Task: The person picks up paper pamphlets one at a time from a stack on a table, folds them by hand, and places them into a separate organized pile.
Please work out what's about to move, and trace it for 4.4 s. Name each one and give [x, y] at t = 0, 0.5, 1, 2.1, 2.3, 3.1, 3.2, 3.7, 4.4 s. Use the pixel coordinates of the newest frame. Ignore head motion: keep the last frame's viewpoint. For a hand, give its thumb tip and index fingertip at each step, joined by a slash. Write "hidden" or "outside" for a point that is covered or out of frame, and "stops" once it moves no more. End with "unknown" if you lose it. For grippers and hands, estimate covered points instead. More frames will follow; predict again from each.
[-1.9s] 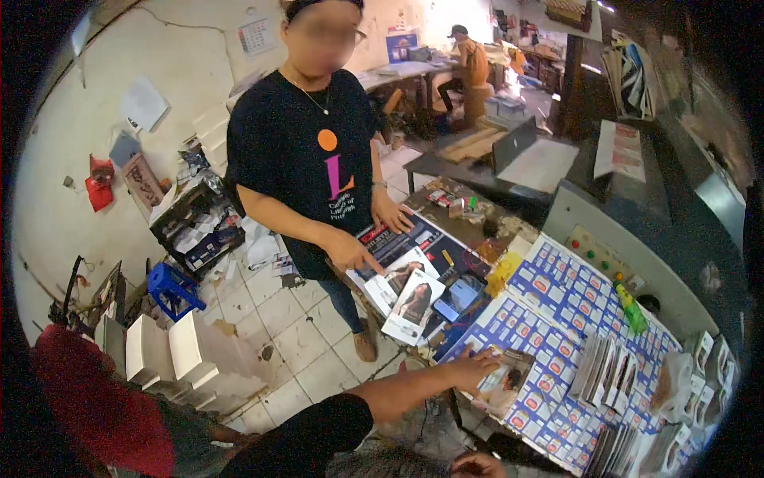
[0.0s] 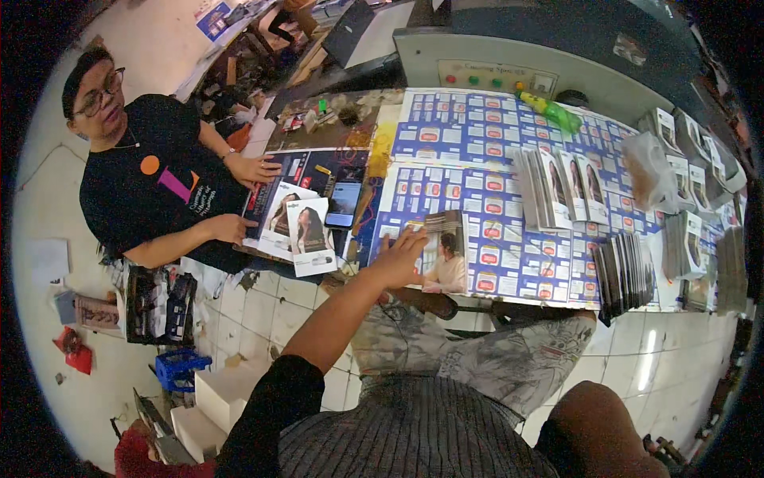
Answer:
folded photo pamphlet: [439, 251] [445, 250] [448, 253] [538, 180] [624, 200] [556, 190] stops
folded photo pamphlet: hidden hidden hidden hidden hidden hidden hidden [635, 275] [472, 254]
left hand: [424, 281]/[425, 235] [428, 281]/[447, 239] [429, 283]/[449, 242] [425, 283]/[423, 232] [445, 260]/[440, 219] [439, 251]/[432, 223] [430, 256]/[424, 228] [433, 261]/[429, 233] [469, 273]/[472, 264]

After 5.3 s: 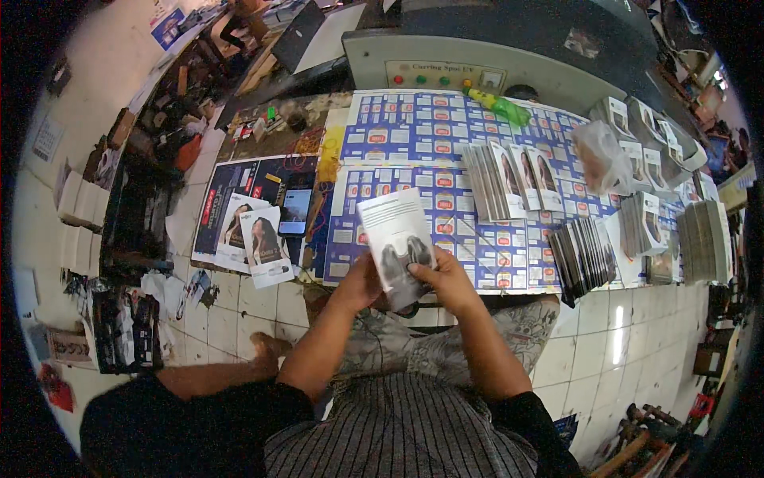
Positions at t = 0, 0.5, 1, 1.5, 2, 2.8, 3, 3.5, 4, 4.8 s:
folded photo pamphlet: [399, 246] [419, 246] [400, 249] [390, 248] [389, 249] [397, 248] [395, 247] [396, 247] [401, 243] [514, 184]
left hand: [367, 240]/[393, 233] [406, 253]/[419, 233] [383, 252]/[385, 228] [379, 266]/[379, 230] [380, 274]/[380, 233] [382, 275]/[396, 243] [380, 274]/[394, 243] [379, 275]/[393, 242] [378, 272]/[384, 239] [378, 273]/[374, 236]
right hand: [412, 264]/[410, 250] [442, 256]/[449, 238] [413, 262]/[413, 236] [399, 268]/[399, 239] [399, 268]/[400, 238] [452, 252]/[460, 229] [432, 252]/[430, 232] [437, 277]/[425, 261] [401, 244]/[412, 234] [569, 256]/[587, 245]

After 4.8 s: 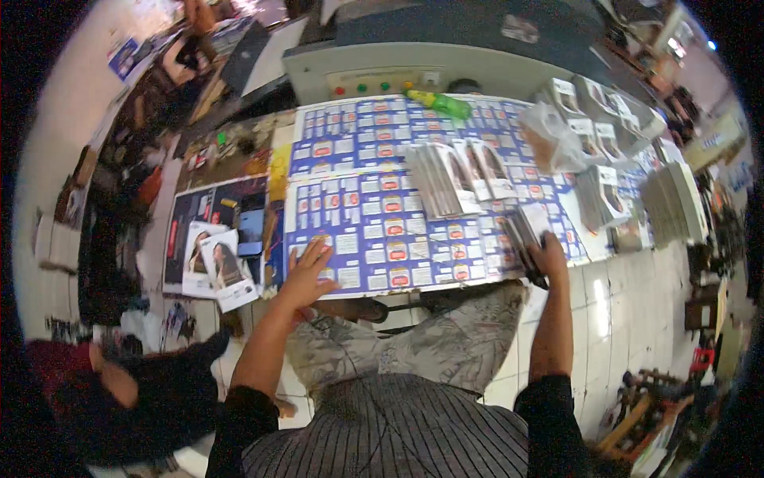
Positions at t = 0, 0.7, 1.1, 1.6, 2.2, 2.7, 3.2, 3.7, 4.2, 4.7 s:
folded photo pamphlet: [536, 229] [340, 259] [330, 259] [325, 260] [326, 259] [356, 251] [343, 255] stops
left hand: [338, 283]/[329, 247] [340, 266]/[351, 257] [332, 265]/[344, 253] unknown
right hand: [528, 238]/[545, 225] [366, 269]/[378, 234] [356, 274]/[366, 237] [348, 272]/[363, 234] [347, 264]/[347, 252] [389, 248]/[390, 234] [364, 262]/[362, 241] [361, 269]/[352, 245] stops

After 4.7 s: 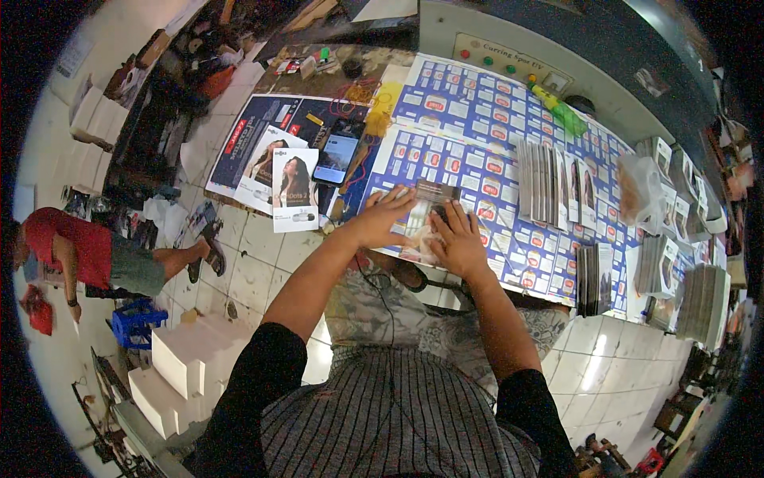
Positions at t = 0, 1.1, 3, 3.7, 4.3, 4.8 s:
folded photo pamphlet: [427, 221] [425, 222] [546, 181] [562, 189] stops
folded photo pamphlet: hidden hidden [603, 274] [478, 230] [431, 220] [442, 224]
right hand: [430, 238]/[435, 211] [485, 249]/[501, 225] [555, 197]/[569, 188] [469, 271]/[482, 242] [438, 254]/[459, 227] [471, 236]/[480, 226]

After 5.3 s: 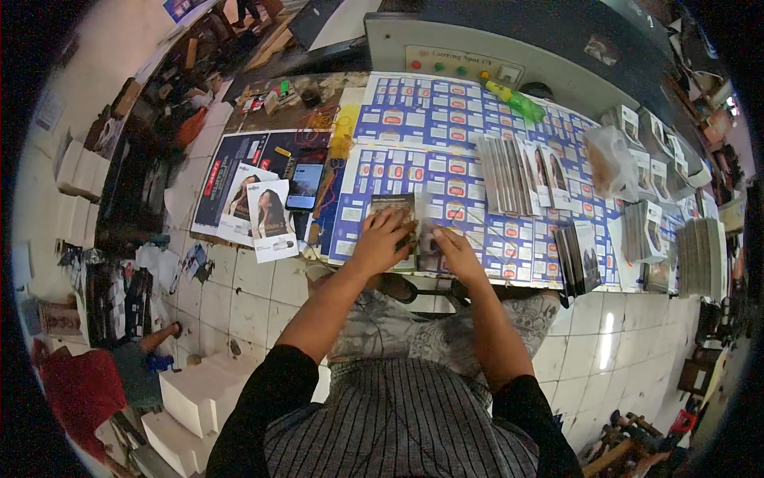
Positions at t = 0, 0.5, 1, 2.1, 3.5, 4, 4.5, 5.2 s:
folded photo pamphlet: [406, 234] [392, 233] [392, 230] [389, 230] [389, 229] [471, 173] [546, 162] [558, 178]
left hand: [404, 244]/[411, 221] [373, 231]/[375, 208] [377, 252]/[378, 210] [372, 260]/[376, 213] [369, 259]/[380, 221] [373, 252]/[369, 213] stops
right hand: [440, 226]/[430, 224] [406, 242]/[402, 219] [396, 248]/[394, 221] [454, 235]/[464, 214] [415, 230]/[428, 212] [467, 199]/[472, 183] [546, 179]/[549, 163] [548, 202]/[573, 196]

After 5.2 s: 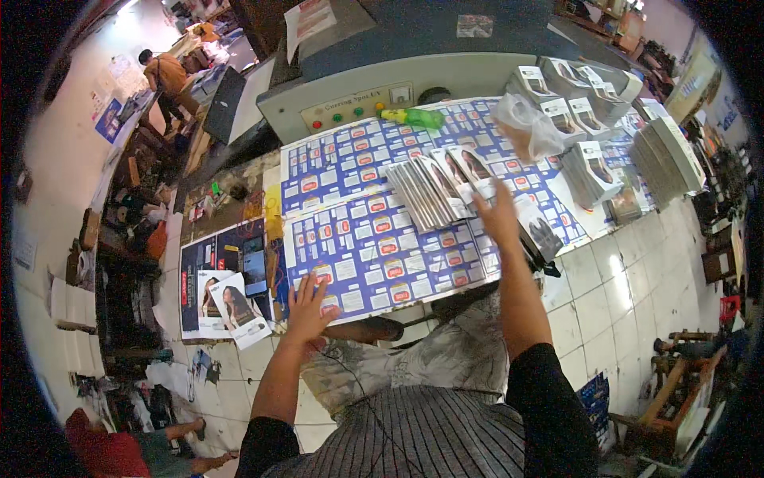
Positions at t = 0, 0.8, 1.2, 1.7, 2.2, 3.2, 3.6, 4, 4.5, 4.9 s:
folded photo pamphlet: [538, 227] [342, 283] [346, 280] [355, 269] [370, 271] [349, 278] stops
left hand: [340, 308]/[326, 276] [331, 287]/[336, 278] [336, 285]/[342, 279] [327, 283]/[322, 274] [369, 286]/[358, 263] [328, 290]/[322, 267] [339, 300]/[325, 268] [342, 304]/[326, 269] stops
right hand: [475, 196]/[499, 178] [393, 278]/[393, 247] [352, 293]/[361, 260] [376, 273]/[378, 259] [388, 261]/[386, 255] [351, 288]/[341, 263] [352, 291]/[344, 263] [352, 290]/[344, 262] [360, 281]/[357, 252] [404, 265]/[407, 239]

